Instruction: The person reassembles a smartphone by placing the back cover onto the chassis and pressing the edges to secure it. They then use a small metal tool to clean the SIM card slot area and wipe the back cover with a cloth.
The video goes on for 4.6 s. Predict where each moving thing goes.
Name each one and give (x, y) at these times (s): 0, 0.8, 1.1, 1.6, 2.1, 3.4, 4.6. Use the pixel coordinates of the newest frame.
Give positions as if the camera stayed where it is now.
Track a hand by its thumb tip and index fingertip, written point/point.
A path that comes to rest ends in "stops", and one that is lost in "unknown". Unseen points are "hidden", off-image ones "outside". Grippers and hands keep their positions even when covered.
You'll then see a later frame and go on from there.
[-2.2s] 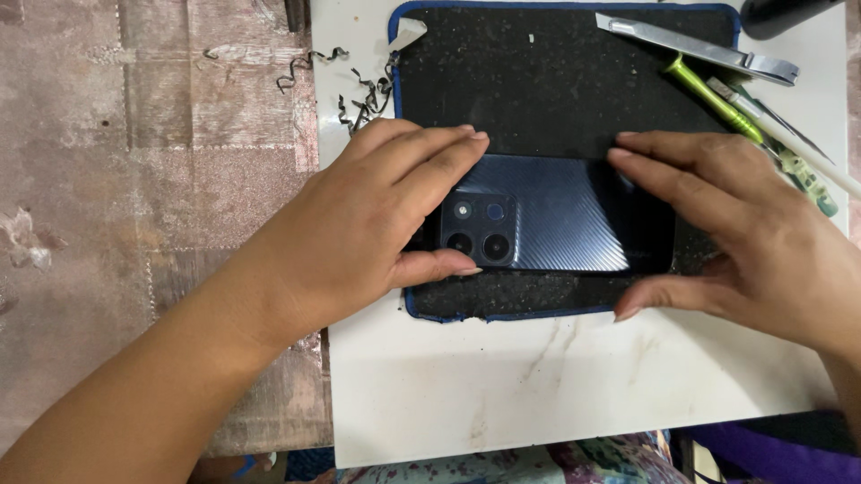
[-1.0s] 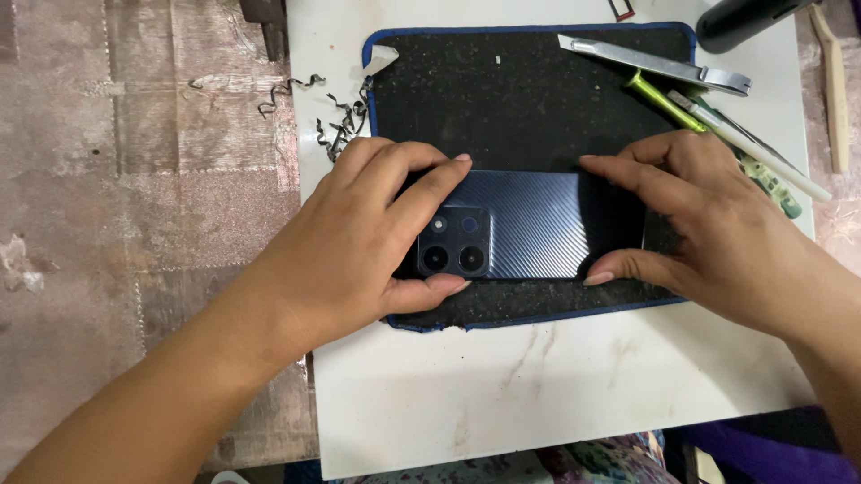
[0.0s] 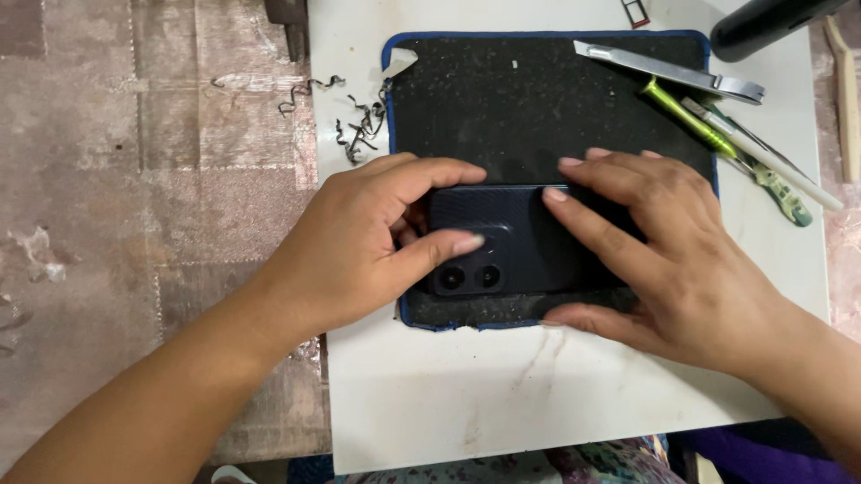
dark blue smartphone: (545, 239) (559, 259) (551, 252) (539, 242) (547, 240) (599, 247) (604, 254)
left hand: (471, 248)/(476, 187) (463, 384)/(513, 237) (496, 316)/(491, 275) (504, 268)/(478, 269) (513, 319)/(501, 261) (506, 298)/(530, 241) (516, 307)/(554, 258)
right hand: (556, 327)/(554, 199) (550, 316)/(528, 216) (554, 310)/(529, 226) (540, 271)/(537, 228) (542, 269)/(547, 227) (649, 239)/(661, 216) (645, 93)/(645, 50)

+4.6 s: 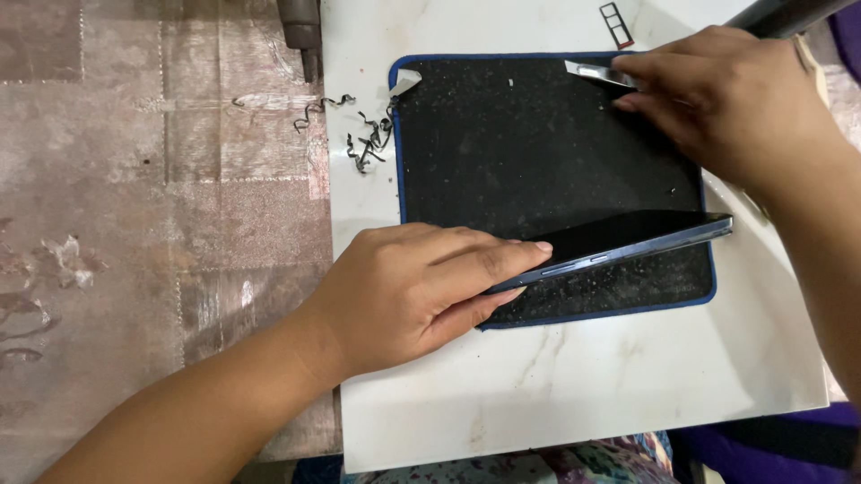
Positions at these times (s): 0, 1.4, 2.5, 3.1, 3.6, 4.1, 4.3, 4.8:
dark blue smartphone: (592, 250) (566, 240) (567, 231) (601, 233) (609, 235) stops
silver utility knife: (646, 85) hidden hidden hidden (600, 309) (593, 305) stops
left hand: (513, 301)/(547, 254) (503, 296)/(534, 239) (512, 298)/(529, 234) (533, 345)/(571, 260) (535, 349)/(576, 262) (535, 353)/(578, 265) stops
right hand: (628, 105)/(627, 67) (584, 301)/(560, 266) (626, 301)/(632, 274) (621, 319)/(644, 305) (592, 334)/(613, 314) (590, 335)/(608, 315) (588, 334)/(608, 317) (587, 341)/(602, 321)

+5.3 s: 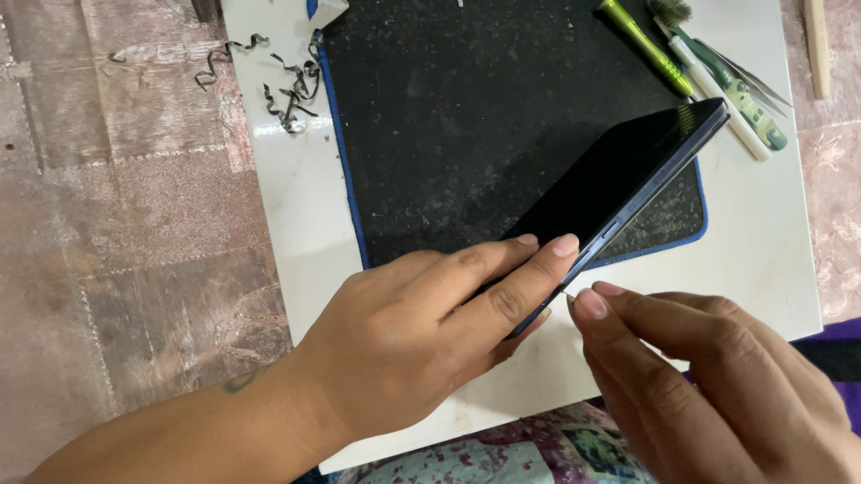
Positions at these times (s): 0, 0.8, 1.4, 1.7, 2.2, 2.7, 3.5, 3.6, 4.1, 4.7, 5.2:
silver utility knife: (574, 302) (573, 298) (571, 305) (575, 310) (580, 323) (576, 345) hidden hidden hidden hidden hidden
left hand: (525, 328)/(571, 246) (522, 330)/(571, 246) (516, 332)/(563, 251) (529, 336)/(578, 244) (529, 346)/(572, 251) (527, 345)/(568, 253) (524, 331)/(581, 251) (526, 336)/(579, 253) (513, 330)/(560, 257) (508, 307)/(536, 222) (516, 309)/(542, 225)
right hand: (587, 351)/(585, 305) (583, 326)/(583, 297) (579, 322)/(594, 302) (582, 314)/(610, 305) (597, 327)/(623, 325) (588, 355)/(606, 341) (568, 421)/(593, 413) (569, 444)/(588, 427) (626, 410)/(630, 391) (688, 213)/(707, 216) (711, 253)/(696, 232)

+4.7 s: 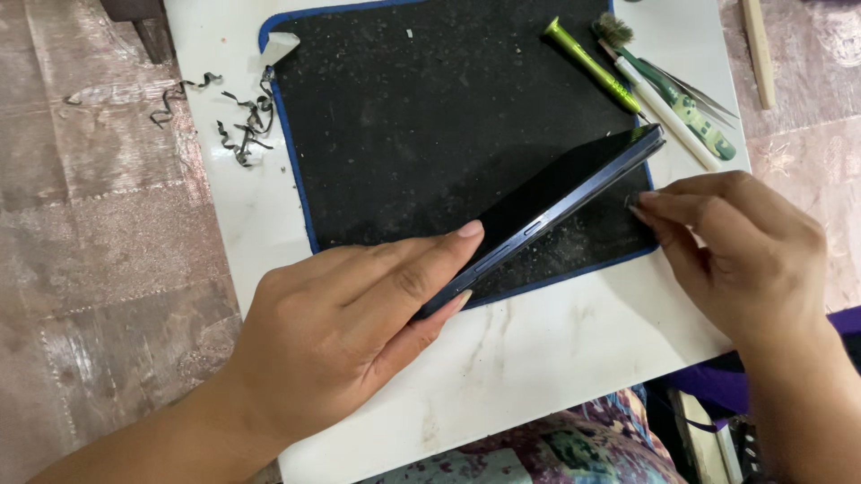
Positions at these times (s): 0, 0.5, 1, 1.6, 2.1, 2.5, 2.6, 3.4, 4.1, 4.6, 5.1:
silver utility knife: hidden hidden hidden (560, 302) (555, 300) (561, 297) (564, 297) (565, 305) (638, 220) (654, 154) (654, 154)
left hand: (461, 312)/(477, 229) (469, 315)/(482, 232) (466, 314)/(479, 228) (466, 309)/(478, 226) (452, 325)/(483, 245) (454, 317)/(489, 249) (454, 315)/(489, 251) (457, 311)/(494, 250) (468, 312)/(490, 241) (467, 346)/(485, 249) (462, 341)/(483, 261)
right hand: (645, 212)/(661, 214) (670, 249)/(653, 229) (694, 258)/(680, 219) (582, 316)/(572, 299) (526, 321)/(512, 299) (518, 317)/(504, 291) (517, 317)/(503, 292) (521, 330)/(519, 311) (626, 251)/(595, 234) (554, 300)/(547, 279) (518, 332)/(505, 299)

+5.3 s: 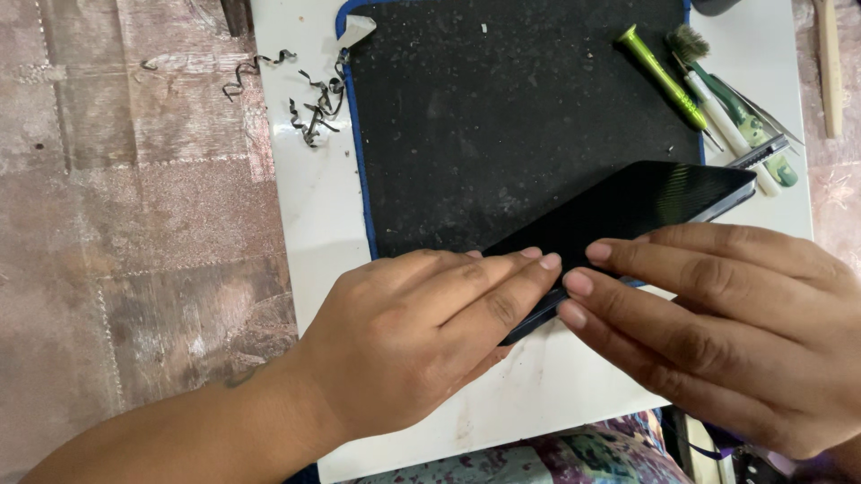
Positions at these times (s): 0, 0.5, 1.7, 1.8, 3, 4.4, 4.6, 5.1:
dark blue smartphone: (604, 239) (601, 240) (609, 237) (609, 237) (559, 263) (552, 263) (549, 266) (538, 268)
left hand: (518, 339)/(552, 264) (523, 336)/(553, 264) (488, 346)/(540, 248) (485, 377)/(523, 251) (522, 317)/(531, 261) (507, 297)/(513, 265) (504, 301)/(514, 267) (514, 306)/(521, 269)
right hand: (585, 336)/(567, 312) (583, 340)/(551, 312) (568, 310)/(557, 276) (570, 307)/(558, 268) (572, 280)/(581, 244) (598, 284)/(602, 237) (589, 291)/(601, 244) (586, 293)/(588, 211)

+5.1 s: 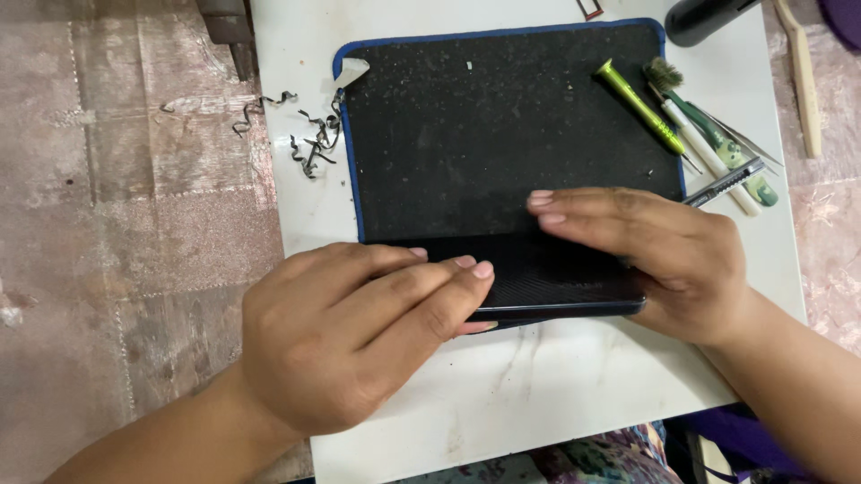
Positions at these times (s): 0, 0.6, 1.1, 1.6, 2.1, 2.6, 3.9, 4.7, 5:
dark blue smartphone: (504, 277) (533, 258) (492, 252) (481, 249) (481, 251) (488, 260) (490, 252) (505, 238) (491, 257)
left hand: (479, 312)/(483, 277) (446, 251)/(474, 182) (496, 338)/(520, 299) (483, 360)/(507, 327) (504, 381)/(516, 340) (480, 384)/(477, 356) (469, 299)/(478, 237) (447, 265)/(456, 219) (486, 304)/(465, 232)
right hand: (556, 300)/(552, 224) (597, 305)/(626, 263) (521, 321)/(529, 291) (516, 374)/(518, 299) (522, 383)/(517, 308) (497, 381)/(523, 294) (481, 283)/(495, 225) (543, 262)/(548, 203) (502, 292)/(513, 242)

